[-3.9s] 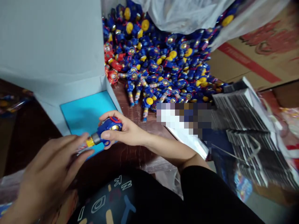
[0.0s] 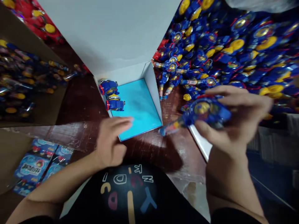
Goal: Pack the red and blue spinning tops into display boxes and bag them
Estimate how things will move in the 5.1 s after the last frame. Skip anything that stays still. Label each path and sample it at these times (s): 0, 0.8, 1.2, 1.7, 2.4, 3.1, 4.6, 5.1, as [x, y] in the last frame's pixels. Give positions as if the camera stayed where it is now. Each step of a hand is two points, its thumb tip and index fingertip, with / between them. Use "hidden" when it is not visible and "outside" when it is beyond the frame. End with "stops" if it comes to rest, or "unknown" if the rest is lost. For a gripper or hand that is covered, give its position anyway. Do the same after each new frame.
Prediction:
blue spinning top toy: [206, 113] [129, 131] [116, 124] [122, 119] stops
blue spinning top toy: hidden hidden hidden [208, 110] [171, 142] [128, 143] stops
right hand: [184, 119]/[203, 95] [122, 137]/[116, 124] [112, 133]/[108, 119] [184, 111]/[204, 105] [171, 150]/[172, 141] [170, 103]/[176, 87] [167, 142]/[158, 136] [174, 141]/[151, 130]

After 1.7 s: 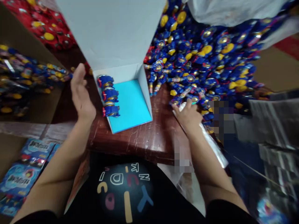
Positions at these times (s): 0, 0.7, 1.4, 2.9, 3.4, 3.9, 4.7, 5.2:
blue spinning top toy: [191, 101] [160, 122] [124, 131] stops
blue spinning top toy: hidden hidden hidden [153, 122] [153, 123] [136, 121] stops
blue spinning top toy: hidden hidden hidden hidden hidden [164, 77] [170, 82] [157, 103]
left hand: [91, 91]/[89, 71] [118, 113]/[125, 101] [121, 137]/[123, 114] [126, 113]/[132, 104] [122, 104]/[129, 94] [137, 100]/[133, 77] [153, 100]/[149, 87] [101, 98]/[103, 88]
right hand: [172, 103]/[188, 97] [160, 130]/[159, 120] [157, 94]/[162, 81] [158, 128]/[151, 124] [164, 126]/[144, 119] [164, 83]/[159, 75] [169, 105]/[178, 69] [154, 108]/[149, 94]

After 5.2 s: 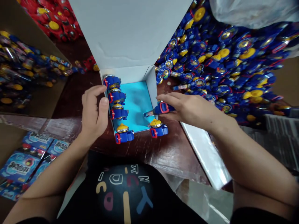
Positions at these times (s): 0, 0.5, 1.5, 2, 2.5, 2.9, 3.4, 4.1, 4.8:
blue spinning top toy: [164, 108] [155, 104] [136, 104] stops
red spinning top toy: hidden hidden hidden [146, 67] [151, 93] [113, 112] [111, 87] [112, 79] [113, 77]
candy tube handle with yellow cap: hidden hidden hidden hidden [70, 101] [90, 117] [83, 103] hidden hidden
left hand: [103, 99]/[106, 88] [80, 100]/[82, 92] [66, 56]/[75, 64] [79, 72]/[85, 71] [63, 101]/[62, 95] [93, 121]/[96, 109] [89, 108]/[86, 93] [94, 80]/[101, 74] [77, 97]/[77, 89]
right hand: [160, 114]/[155, 98] [151, 114]/[146, 99] unknown

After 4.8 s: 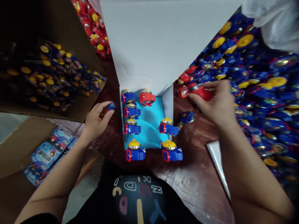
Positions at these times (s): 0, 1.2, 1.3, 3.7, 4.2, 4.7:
red spinning top toy: [199, 93] [176, 108] [154, 115] [152, 112] stops
red spinning top toy: hidden hidden hidden hidden outside [210, 163]
candy tube handle with yellow cap: [110, 107] [156, 109] hidden hidden hidden hidden
left hand: [112, 110]/[113, 102] [134, 118]/[139, 93] [135, 107]/[143, 96] unknown
right hand: [186, 96]/[198, 85] [160, 117]/[160, 108] [156, 112]/[152, 109] outside outside [188, 164]/[192, 139]

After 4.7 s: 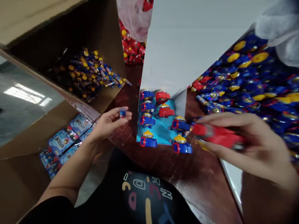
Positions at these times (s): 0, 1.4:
red spinning top toy: [220, 136] [199, 128]
candy tube handle with yellow cap: [122, 113] [150, 127]
left hand: [129, 119]/[129, 107] [158, 137]/[165, 123]
right hand: [201, 143]/[207, 117] [197, 140]/[208, 110]

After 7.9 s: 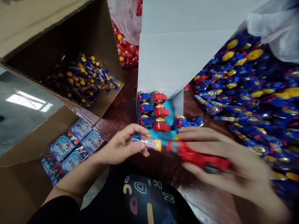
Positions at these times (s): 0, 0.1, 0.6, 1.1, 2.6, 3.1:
red spinning top toy: [201, 158] [185, 155] [167, 146] [171, 148] [166, 145] [166, 145]
candy tube handle with yellow cap: [148, 143] [145, 146] [139, 144] [147, 149] hidden hidden
left hand: [141, 145]/[145, 137] [145, 152]/[155, 144] [142, 150]/[146, 139] [142, 150]/[152, 150] [118, 104]/[118, 97] [127, 98]/[123, 97]
right hand: [193, 163]/[197, 149] [170, 162]/[169, 151] [161, 165]/[163, 127] [169, 150]/[158, 135] [197, 91]/[200, 86] [189, 83]/[195, 82]

